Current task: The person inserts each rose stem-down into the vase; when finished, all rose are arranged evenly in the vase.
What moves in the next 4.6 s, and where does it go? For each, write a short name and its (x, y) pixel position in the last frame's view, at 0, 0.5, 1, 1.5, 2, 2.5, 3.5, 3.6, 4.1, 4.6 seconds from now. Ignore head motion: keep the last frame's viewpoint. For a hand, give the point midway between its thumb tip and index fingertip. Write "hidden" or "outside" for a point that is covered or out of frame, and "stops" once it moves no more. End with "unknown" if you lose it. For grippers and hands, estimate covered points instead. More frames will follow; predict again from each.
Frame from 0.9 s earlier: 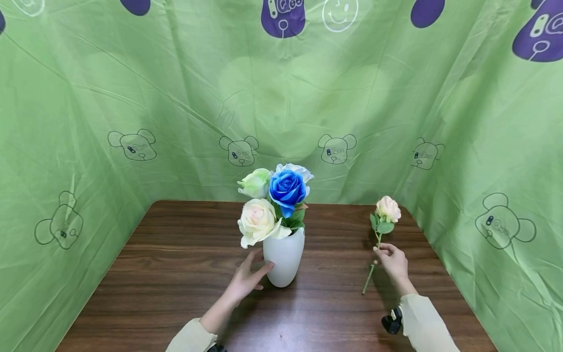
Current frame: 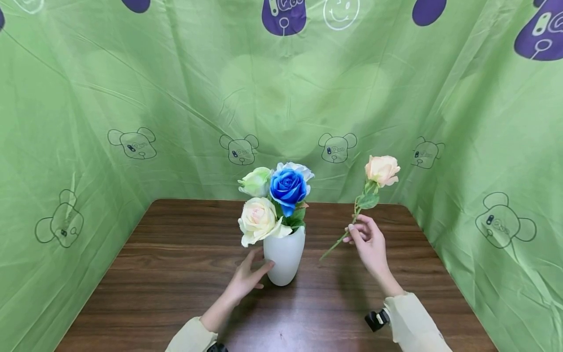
peach rose: (381, 172) (400, 148) (395, 136) (332, 144) (325, 158) (334, 164) (326, 180) (323, 181) (319, 190) (318, 192)
right hand: (353, 225) (353, 202) (342, 190) (305, 209) (300, 218) (323, 193) (306, 197) (305, 201) (300, 210) (300, 212)

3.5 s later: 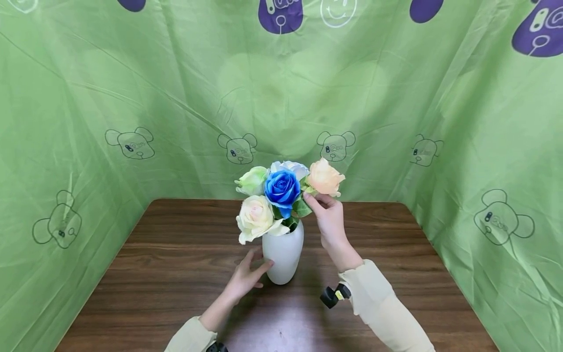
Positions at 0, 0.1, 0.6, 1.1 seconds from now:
peach rose: (324, 179) (322, 180) (317, 189) (316, 191)
right hand: (304, 196) (303, 199) (298, 209) (298, 211)

